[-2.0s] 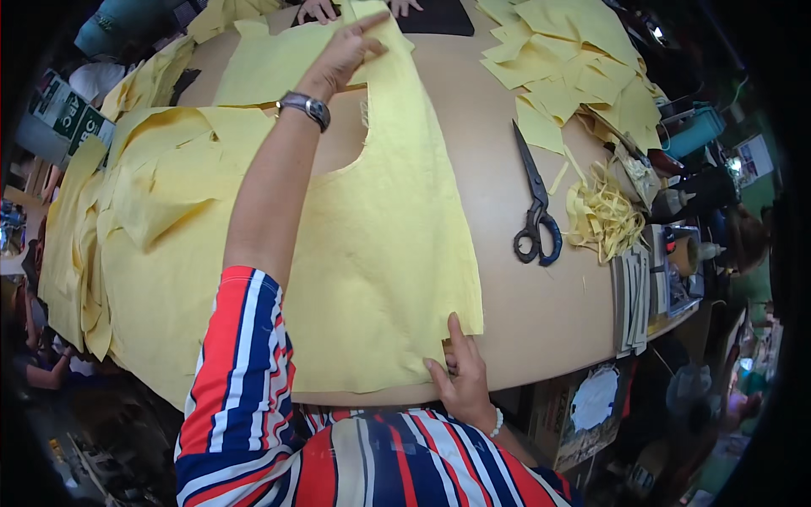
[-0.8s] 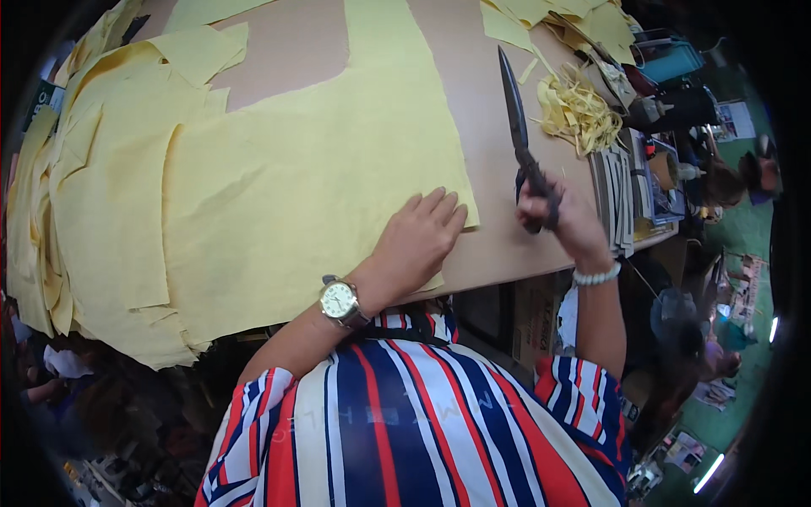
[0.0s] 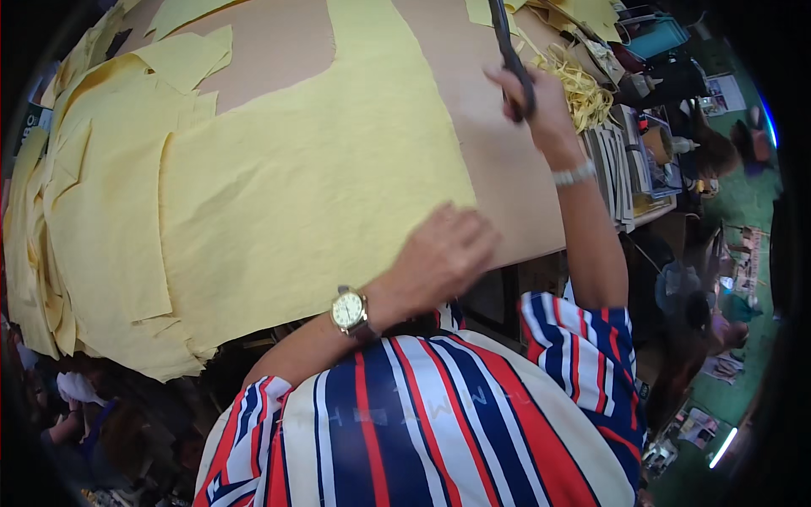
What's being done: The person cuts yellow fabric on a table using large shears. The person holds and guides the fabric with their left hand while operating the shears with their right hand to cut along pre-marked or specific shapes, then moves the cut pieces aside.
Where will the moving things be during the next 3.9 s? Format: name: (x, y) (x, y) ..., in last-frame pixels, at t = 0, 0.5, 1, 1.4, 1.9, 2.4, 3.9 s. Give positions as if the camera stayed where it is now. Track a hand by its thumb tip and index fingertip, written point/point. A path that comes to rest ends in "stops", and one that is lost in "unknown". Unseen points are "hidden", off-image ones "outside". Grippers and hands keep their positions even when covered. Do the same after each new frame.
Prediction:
large black shears: (508, 53) (520, 318) (501, 293) (498, 283) (501, 288) (494, 270) (490, 259)
L-shaped yellow fabric panel: (310, 190) (310, 190) (323, 189) (322, 192) (326, 191) stops
left hand: (486, 262)/(495, 243) (450, 222)/(464, 199) (460, 222)/(466, 205) (461, 221)/(465, 199) (464, 227)/(470, 207) (464, 226)/(475, 207) (467, 242)/(478, 224)
right hand: (497, 77)/(509, 90) (517, 366)/(521, 372) (493, 355)/(507, 356) (501, 344)/(510, 346) (491, 354)/(506, 348) (485, 339)/(502, 332) (483, 325)/(499, 327)

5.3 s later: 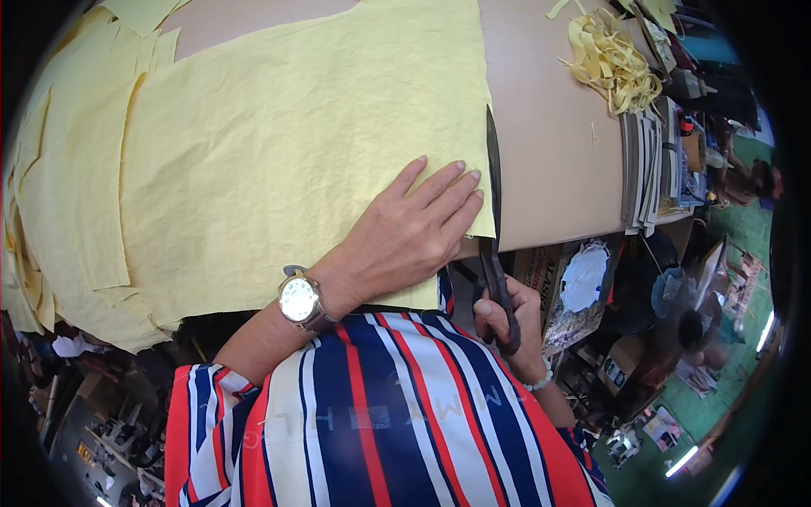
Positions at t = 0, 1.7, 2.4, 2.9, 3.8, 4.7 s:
large black shears: (492, 243) (490, 218) (489, 206) (489, 188) (493, 170) (494, 151)
L-shaped yellow fabric panel: (310, 152) (294, 161) (300, 153) (304, 156) (302, 149) (303, 149)
left hand: (443, 231)/(473, 196) (437, 251)/(464, 216) (424, 257)/(460, 228) (414, 263)/(455, 233) (412, 262)/(453, 235) (410, 265)/(447, 243)
right hand: (468, 303)/(483, 307) (482, 269)/(483, 280) (479, 253)/(475, 269) (478, 236)/(469, 254) (478, 211)/(474, 236) (477, 185)/(477, 215)

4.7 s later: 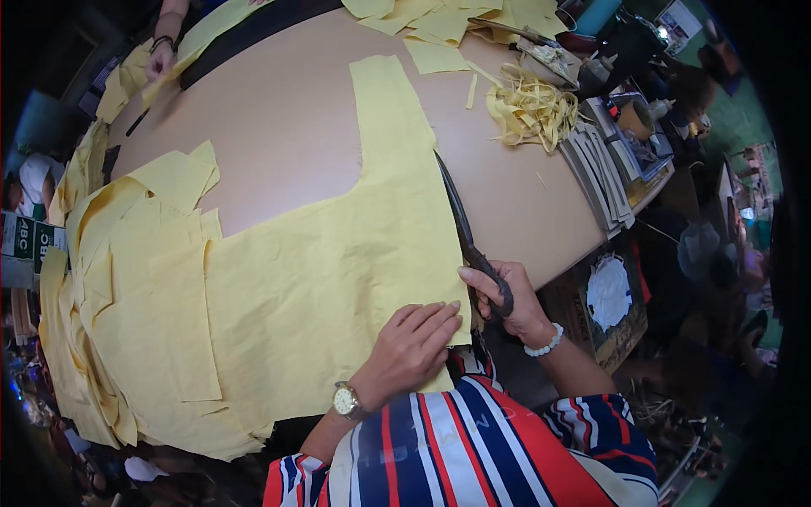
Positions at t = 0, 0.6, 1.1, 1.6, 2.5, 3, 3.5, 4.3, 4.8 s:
large black shears: (466, 241) (463, 228) (462, 219) (462, 212) (454, 213) (444, 215) (437, 211) (440, 226) (443, 236)
L-shaped yellow fabric panel: (340, 285) (337, 292) (336, 291) (339, 286) (356, 272) (345, 270) (342, 271) (343, 277) (340, 283)
left hand: (438, 343)/(457, 318) (439, 347)/(458, 323) (436, 348)/(454, 325) (416, 273)/(388, 230) (359, 103)/(343, 76) (380, 145)/(344, 92) (385, 176)/(330, 109) (376, 179)/(328, 116) (368, 181)/(325, 118)
right hand: (462, 270)/(474, 291) (462, 253)/(477, 275) (461, 241)/(473, 262) (459, 236)/(472, 253) (457, 268)/(472, 273) (464, 275)/(462, 279) (448, 280)/(448, 275) (436, 294)/(453, 293) (454, 304)/(452, 296)

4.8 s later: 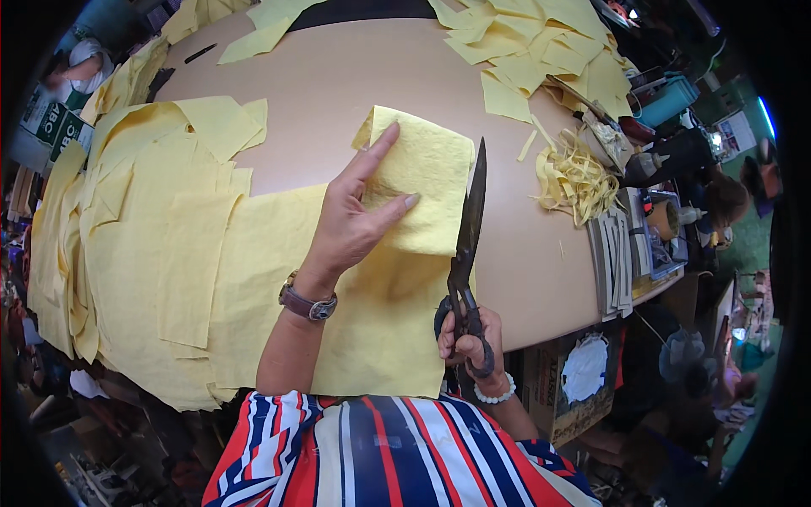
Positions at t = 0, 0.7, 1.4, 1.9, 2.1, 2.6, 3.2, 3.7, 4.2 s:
large black shears: (460, 273) (459, 269) (440, 274) (405, 287) (407, 277) (400, 270) (401, 274) (505, 218) (518, 213)
L-shaped yellow fabric panel: (355, 285) (346, 288) (337, 291) (313, 295) (312, 299) (307, 307) (309, 306) (321, 303) (341, 306)
right hand: (450, 337)/(449, 329) (443, 324)/(446, 320) (422, 330)/(438, 335) (409, 348)/(419, 344) (412, 346)/(414, 334) (399, 347)/(403, 321) (391, 343)/(405, 327) (490, 270)/(505, 278) (453, 209)/(453, 193)

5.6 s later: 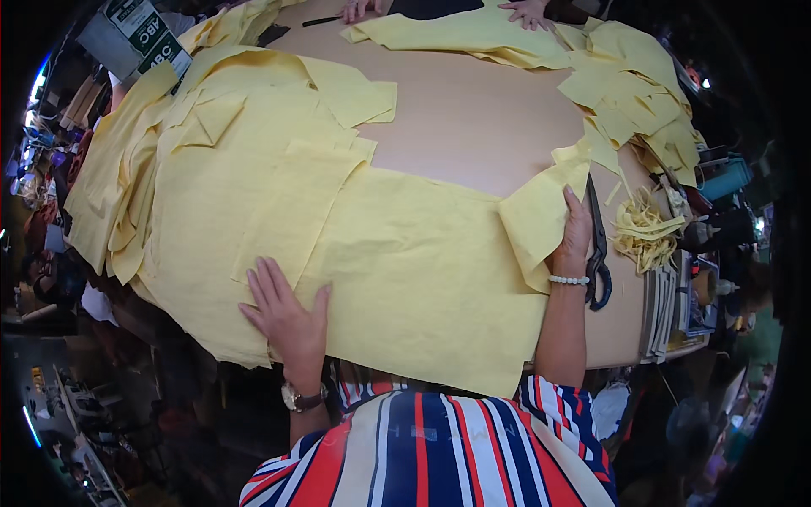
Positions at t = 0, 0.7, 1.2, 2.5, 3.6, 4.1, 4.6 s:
large black shears: (598, 247) (598, 247) (598, 247) (571, 367) (565, 361) (567, 349) (562, 356)
L-shaped yellow fabric panel: (412, 273) (343, 217) (372, 215) (361, 206) (368, 204) (370, 209) (384, 206)
left hand: (319, 285)/(275, 257) (205, 97)/(213, 85) (501, 311)/(506, 257) (544, 293)/(561, 281) (546, 306)/(559, 295) (544, 314)/(560, 303) (552, 291)/(556, 278)
right hand: (565, 188)/(560, 179) (554, 233)/(561, 215) (546, 249)/(565, 231) (557, 411)/(562, 417) (551, 401)/(561, 410) (555, 391)/(562, 399) (547, 405)/(556, 408)

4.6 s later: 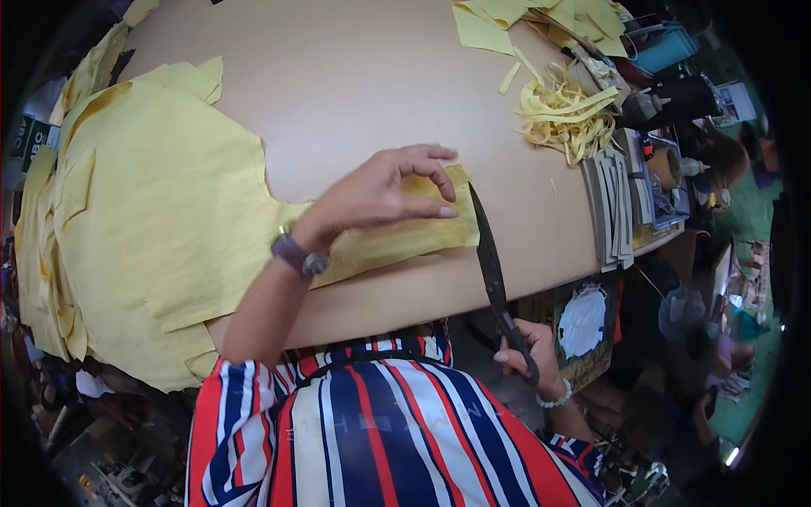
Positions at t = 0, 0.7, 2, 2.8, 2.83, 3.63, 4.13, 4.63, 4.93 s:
large black shears: (495, 289) (486, 291) (474, 293) (510, 232) (512, 220) (491, 128) (491, 128) (491, 128) hidden
L-shaped yellow fabric panel: (190, 209) (188, 209) (185, 191) (186, 209) (184, 209) (169, 229) (180, 236) (146, 199) (79, 258)
short yellow fabric strip: hidden hidden hidden (438, 206) (438, 206) (502, 74) (481, 77) (481, 77) hidden
left hand: (443, 220)/(444, 202) (422, 229)/(453, 209) (410, 230)/(445, 214) (355, 246)/(388, 251) (345, 249)/(378, 254) (264, 199)/(239, 156) (135, 252)/(119, 252) (128, 228)/(130, 188) unknown
right hand: (491, 354)/(506, 352) (486, 376)/(495, 356) (465, 367)/(487, 359) (494, 292)/(516, 293) (500, 276)/(522, 277) (521, 111)/(515, 98) (246, 162)/(258, 143) (242, 67)/(211, 77) unknown

